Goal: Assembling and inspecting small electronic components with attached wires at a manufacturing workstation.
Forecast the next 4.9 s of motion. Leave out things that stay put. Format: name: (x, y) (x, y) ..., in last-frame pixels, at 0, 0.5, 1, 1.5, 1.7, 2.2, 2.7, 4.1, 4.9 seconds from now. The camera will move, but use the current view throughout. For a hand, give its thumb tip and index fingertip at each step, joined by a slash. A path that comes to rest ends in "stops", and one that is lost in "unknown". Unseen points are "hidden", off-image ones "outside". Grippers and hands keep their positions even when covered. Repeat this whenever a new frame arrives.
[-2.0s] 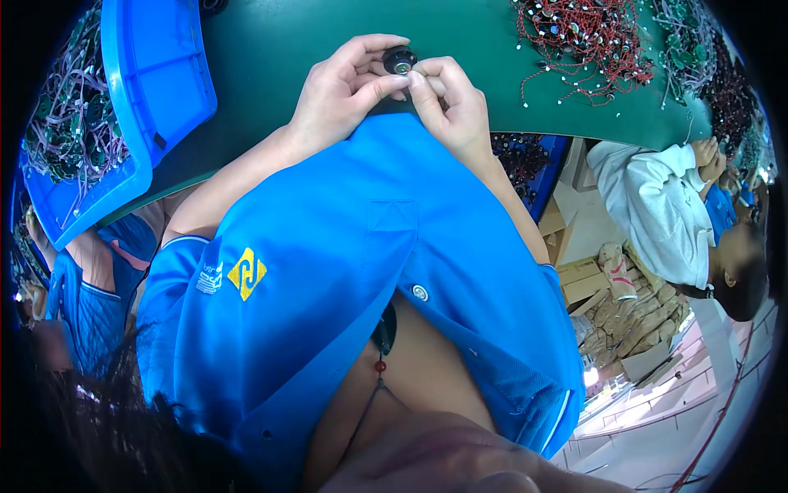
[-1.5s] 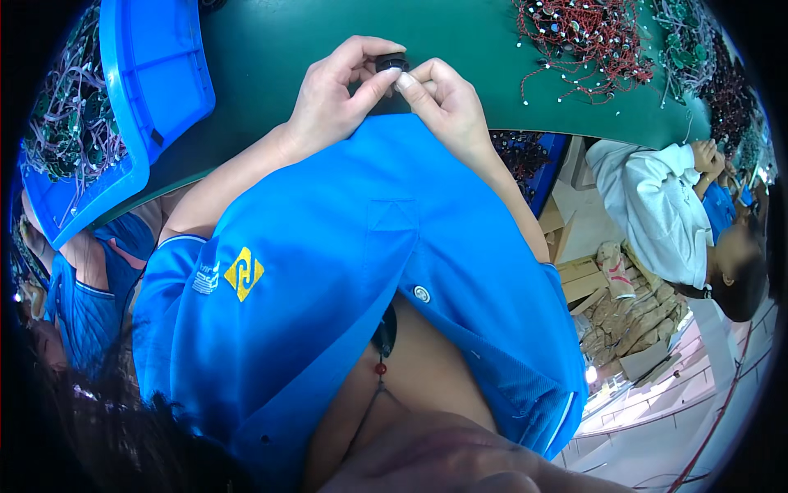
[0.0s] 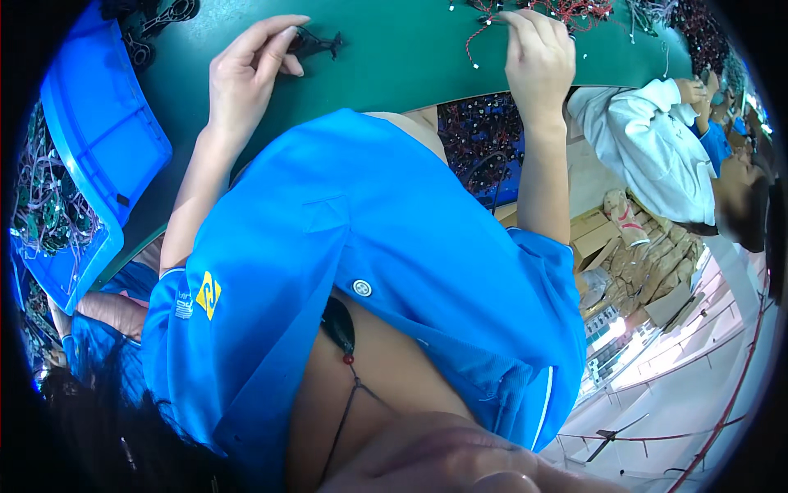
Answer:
black plastic housing: (308, 44) (342, 51) (346, 52) (328, 44) (327, 45) (323, 56) (323, 57) hidden hidden
left hand: (294, 39)/(303, 20) (327, 49)/(343, 26) (334, 49)/(350, 28) (320, 47)/(334, 21) (316, 53)/(329, 24) (331, 67)/(335, 42) (328, 68)/(333, 45) (210, 26)/(202, 2) (208, 2)/outside
right hand: (511, 18)/(507, 8) (546, 41)/(544, 29) (540, 21)/(535, 2) (349, 64)/(350, 67) (340, 65)/(340, 65) (345, 61)/(340, 61) (346, 72)/(349, 72) (481, 111)/(482, 106) (501, 19)/(505, 10)

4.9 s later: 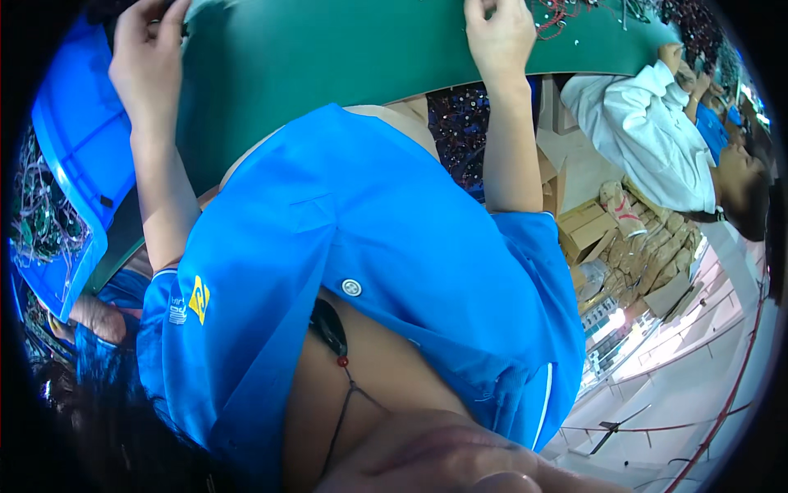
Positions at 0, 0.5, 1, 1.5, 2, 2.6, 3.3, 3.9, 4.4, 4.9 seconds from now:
black plastic housing: (181, 27) (285, 9) (334, 24) (333, 26) (322, 34) (421, 70) hidden hidden hidden hidden
small round component with red wire: hidden (556, 21) outside (340, 36) (331, 44) (428, 74) hidden hidden hidden hidden
black plastic housing: hidden hidden hidden hidden hidden hidden (199, 6) (295, 21) (308, 20) (273, 25)
small round component with red wire: hidden hidden hidden hidden hidden hidden hidden outside (323, 39) (257, 39)
left hand: (182, 1)/outside (269, 4)/outside (329, 22)/(344, 8) (327, 35)/(332, 12) (321, 51)/(321, 19) (224, 22)/outside (198, 10)/outside (304, 35)/outside (298, 35)/(309, 3) (275, 41)/(278, 9)
right hand: (491, 4)/outside (563, 29)/(570, 34) (437, 7)/(444, 4) (348, 53)/(355, 54) (337, 58)/(346, 60) (438, 89)/(448, 92) (542, 15)/outside (514, 2)/outside (345, 27)/(344, 17) (263, 47)/(270, 41)

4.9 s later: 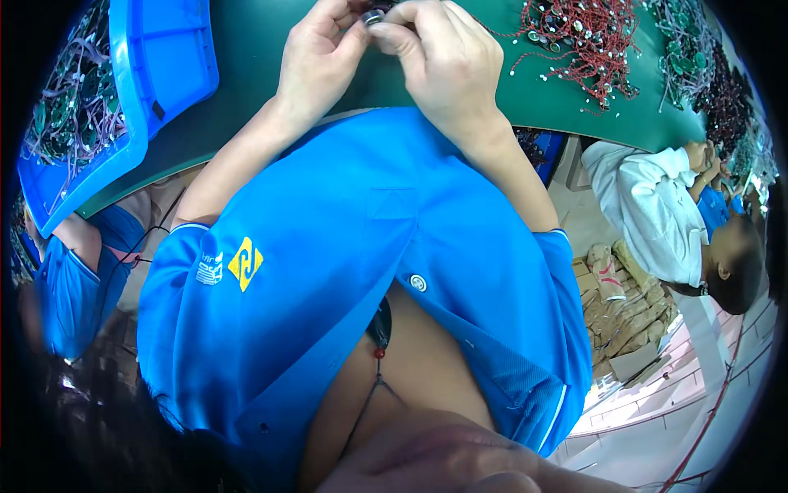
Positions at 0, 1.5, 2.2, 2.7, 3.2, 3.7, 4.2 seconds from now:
black plastic housing: (374, 11) (401, 23) (391, 26) (471, 103) hidden hidden hidden
small round component with red wire: (373, 18) (404, 30) (397, 35) (472, 98) hidden hidden hidden
left hand: (371, 27)/outside (401, 36)/(417, 8) (395, 42)/(415, 15) outside outside outside outside
right hand: (374, 27)/(385, 25) (408, 51)/(416, 54) (408, 43)/(420, 46) (487, 106)/(498, 105) (623, 115)/(624, 110) (620, 69)/(625, 74) (641, 53)/(643, 41)

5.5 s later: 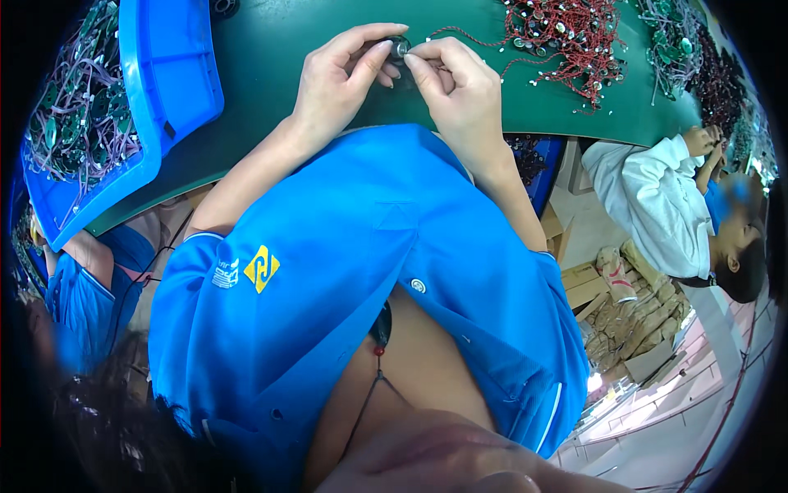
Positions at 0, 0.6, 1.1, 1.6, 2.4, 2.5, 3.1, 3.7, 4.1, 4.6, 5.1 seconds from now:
black plastic housing: (396, 48) (395, 49) (389, 48) (426, 53) hidden hidden hidden hidden hidden hidden hidden
small round component with red wire: (403, 49) (401, 55) (397, 54) (431, 59) hidden hidden hidden hidden hidden hidden hidden
black plastic housing: hidden hidden hidden hidden hidden hidden (406, 30) (411, 45) (408, 43) (411, 50) (413, 48)
small round component with red wire: hidden hidden hidden hidden (531, 47) (531, 47) (478, 46) (431, 50) (415, 53) stops
left hand: (388, 52)/(404, 32) (396, 64)/(406, 36) (393, 61)/(397, 42) (420, 59)/(422, 40) outside outside (403, 33)/(409, 21) (409, 52)/(419, 38) (404, 49)/(409, 35) (412, 66)/(417, 42) (411, 58)/(417, 44)
right hand: (415, 64)/(413, 64) (411, 68)/(408, 63) (407, 64)/(409, 62) (440, 72)/(446, 73) (555, 55)/(555, 46) (548, 55)/(548, 46) (569, 43)/(577, 33) (436, 58)/(439, 51) (426, 67)/(426, 66) (424, 69)/(426, 71) (429, 71)/(432, 73)

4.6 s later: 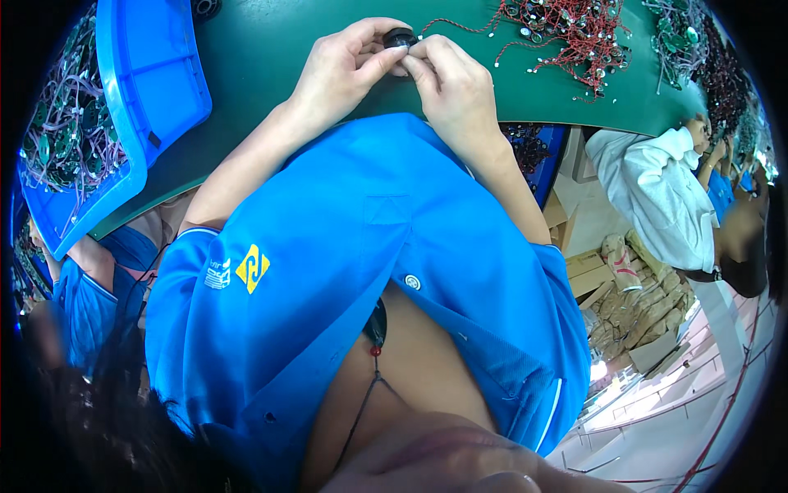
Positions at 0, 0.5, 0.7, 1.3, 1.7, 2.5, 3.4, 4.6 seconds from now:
black plastic housing: (399, 38) (401, 36) (450, 85) hidden hidden hidden hidden hidden
small round component with red wire: (405, 46) (409, 42) (454, 90) hidden hidden hidden hidden hidden
black plastic housing: hidden hidden hidden hidden (319, 7) (365, 11) (388, 40) (391, 41)
small round component with red wire: hidden hidden hidden hidden hidden outside (399, 34) (397, 50)
left hand: (401, 54)/(406, 29) (400, 46)/(405, 32) (345, 27)/outside (262, 3)/outside (316, 12)/outside (360, 13)/(361, 4) (396, 42)/(398, 28) (387, 48)/(393, 20)
right hand: (413, 56)/(415, 59) (419, 58)/(422, 60) (470, 101)/(474, 99) (548, 45)/(554, 32) outside outside (414, 44)/(414, 33) (404, 56)/(393, 68)

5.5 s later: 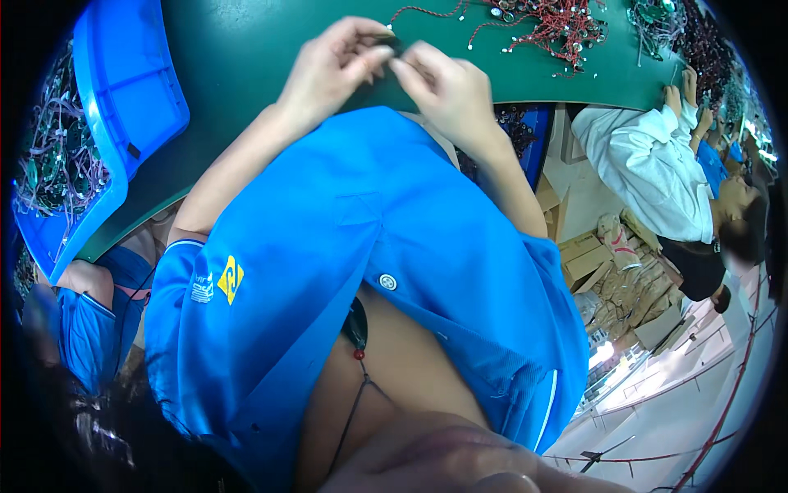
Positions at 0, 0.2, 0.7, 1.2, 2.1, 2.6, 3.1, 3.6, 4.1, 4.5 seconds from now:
black plastic housing: (384, 43) (480, 122) hidden hidden hidden hidden hidden hidden hidden hidden
small round component with red wire: (393, 51) (483, 123) hidden hidden hidden hidden hidden hidden hidden hidden
black plastic housing: hidden hidden hidden hidden hidden hidden outside outside (502, 30) (494, 27)
small round component with red wire: hidden hidden hidden hidden hidden outside hidden outside (545, 44) (517, 31)
left hand: (380, 47)/(377, 28) (368, 21)/(360, 2) outside outside outside unknown
right hand: (403, 70)/(416, 77) (492, 129)/(505, 133) (526, 7)/(529, 5) outside unknown

